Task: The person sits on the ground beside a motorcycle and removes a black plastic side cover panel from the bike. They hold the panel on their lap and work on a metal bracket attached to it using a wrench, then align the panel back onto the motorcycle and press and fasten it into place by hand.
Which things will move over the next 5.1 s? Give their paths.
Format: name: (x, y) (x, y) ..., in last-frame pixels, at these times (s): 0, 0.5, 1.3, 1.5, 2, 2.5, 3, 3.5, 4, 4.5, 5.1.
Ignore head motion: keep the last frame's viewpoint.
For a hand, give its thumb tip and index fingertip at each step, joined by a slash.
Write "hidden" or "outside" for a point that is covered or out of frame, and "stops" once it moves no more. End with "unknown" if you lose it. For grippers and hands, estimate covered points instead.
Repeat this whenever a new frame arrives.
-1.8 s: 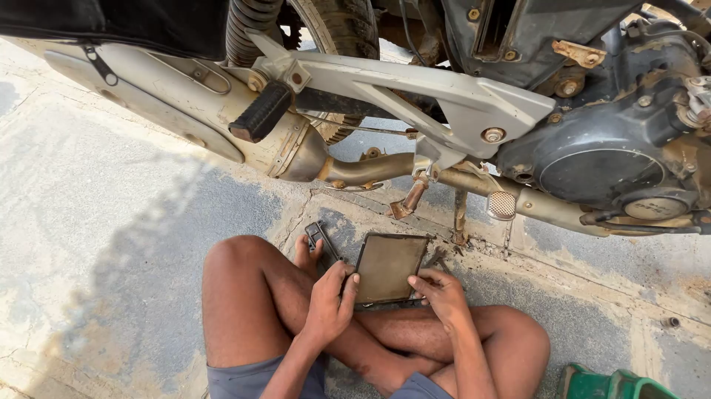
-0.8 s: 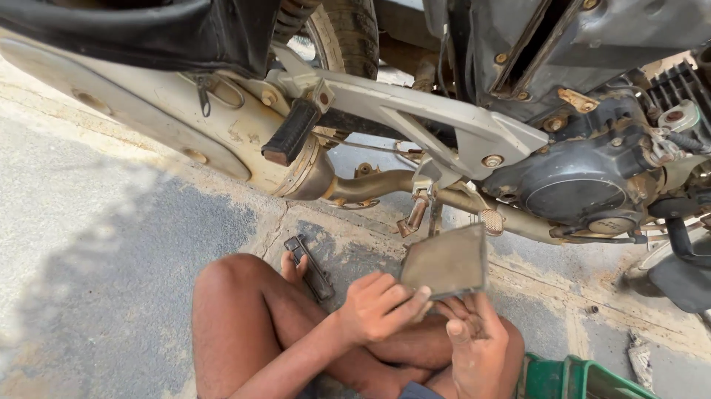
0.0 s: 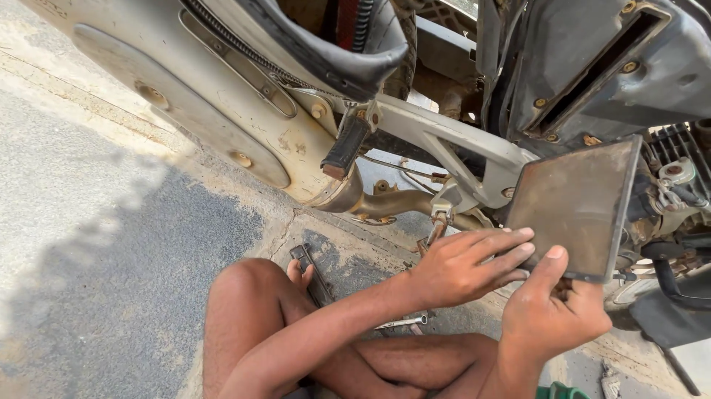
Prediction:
rectangular dusty air filter with black frame: (572, 211) (572, 140) (588, 90) (578, 90) (589, 96) (582, 94) (586, 99) (603, 81) (604, 91) (608, 90) (611, 99)
left hand: (522, 277)/(527, 245) (500, 284)/(525, 223) (471, 245)/(492, 201) (467, 244)/(484, 211) (460, 241)/(476, 212) (452, 237)/(469, 216) (428, 227)/(447, 205) (424, 228)/(441, 209) (420, 223)/(434, 206) (420, 224)/(431, 208) (414, 223)/(429, 209)
right hand: (559, 255)/(554, 252) (572, 184)/(576, 183) (586, 105)/(604, 130) (571, 103)/(594, 135) (583, 116)/(599, 141) (571, 112)/(592, 132) (568, 110)/(587, 138) (573, 98)/(569, 135) (583, 118)/(583, 146) (585, 116)/(590, 147) (585, 132)/(591, 164)

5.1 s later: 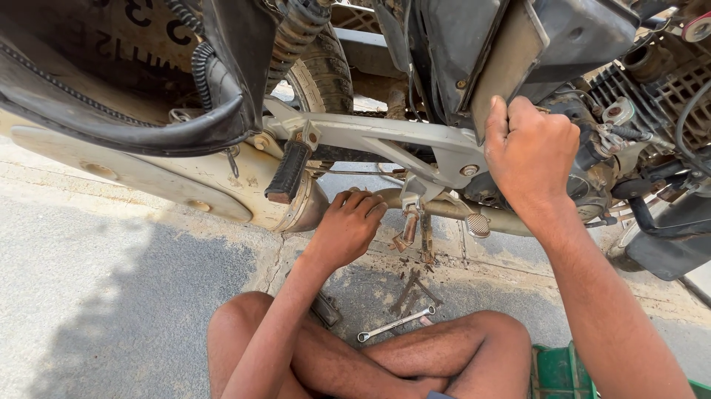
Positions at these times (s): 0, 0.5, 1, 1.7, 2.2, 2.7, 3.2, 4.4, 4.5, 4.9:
rectangular dusty air filter with black frame: (509, 64) (509, 71) (516, 68) (509, 45) (504, 50) (509, 45) (496, 44) (499, 51) (501, 50) (510, 29)
left hand: (370, 223)/(381, 206) (367, 222)/(379, 204) (367, 224)/(379, 205) (373, 222)/(379, 205) (374, 224)/(381, 206) (376, 224)/(381, 207) (376, 223)/(384, 207) (444, 184)/(450, 142) (472, 139)/(481, 93) (497, 79)/(501, 42)
right hand: (493, 102)/(510, 131) (495, 117)/(510, 151) (504, 114)/(520, 151) (498, 71)/(506, 97) (489, 73)/(498, 97) (490, 72)/(492, 102) (485, 67)/(489, 89) (486, 89)/(508, 118) (495, 101)/(507, 120) (487, 279)/(495, 294)

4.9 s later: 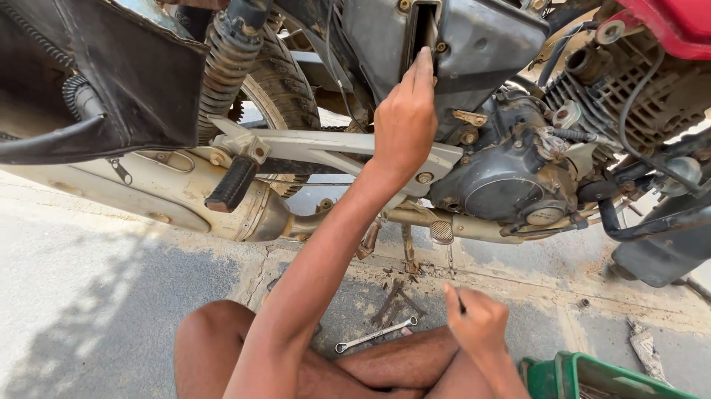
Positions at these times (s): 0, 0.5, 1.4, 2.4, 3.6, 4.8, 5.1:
rectangular dusty air filter with black frame: (429, 35) (440, 45) (443, 74) (418, 89) (447, 54) (451, 46) (437, 51)
thin black retaining strip: (460, 301) (443, 343) (431, 320) (433, 324) (422, 320) (421, 325) (423, 336)
left hand: (431, 84)/(426, 48) (423, 86)/(438, 36) (418, 108)/(409, 36) (400, 146)/(390, 136) (453, 102)/(437, 65) (448, 69)/(450, 65) (438, 70)/(450, 69)
right hand: (448, 285)/(457, 301) (433, 328)/(440, 341) (430, 316)/(437, 328) (432, 318)/(436, 323) (424, 319)/(428, 331) (418, 330)/(419, 335) (418, 332)/(421, 341)

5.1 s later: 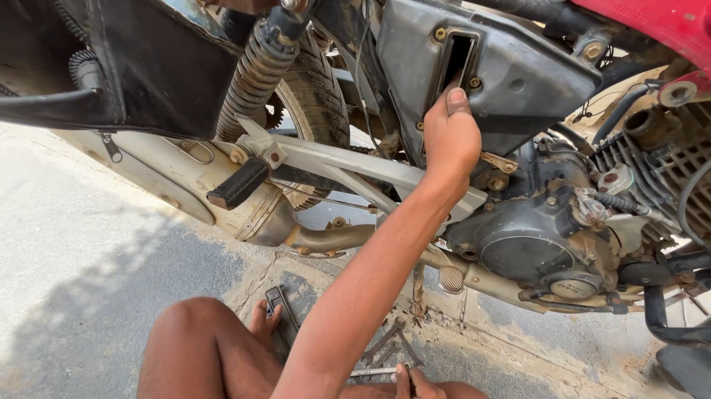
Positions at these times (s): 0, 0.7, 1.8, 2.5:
rectangular dusty air filter with black frame: (462, 69) (480, 60) (446, 127) hidden
thin black retaining strip: (408, 366) (409, 350) (419, 338) (442, 140)
left hand: (458, 87)/(474, 90) (473, 86)/(476, 71) (451, 100)/outside (461, 48)/outside
right hand: (403, 359)/(404, 370) (401, 356)/(403, 364) (409, 328)/(409, 329) (431, 141)/(444, 156)

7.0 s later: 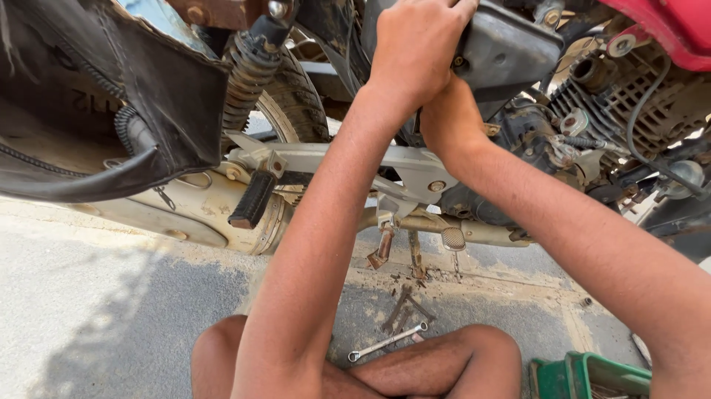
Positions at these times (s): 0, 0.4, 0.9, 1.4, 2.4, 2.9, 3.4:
right hand: (434, 110)/(434, 102) (443, 121)/(443, 117) (436, 120)/(439, 95) (418, 169)/(437, 141) (416, 137)/(415, 156) (414, 149)/(416, 128) (413, 151)/(421, 133)

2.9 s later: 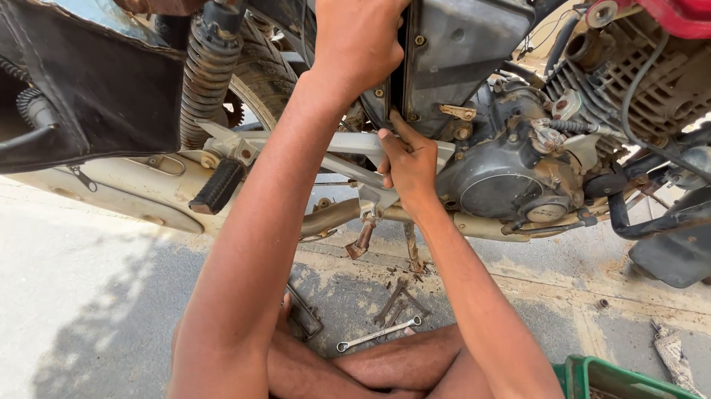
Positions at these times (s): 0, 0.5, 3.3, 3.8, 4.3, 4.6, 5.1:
right hand: (380, 133)/(387, 113) (380, 136)/(390, 117) (379, 313)/(395, 315) (386, 309)/(406, 307) (380, 314)/(396, 311) (380, 314)/(395, 313) (376, 310)/(391, 308)

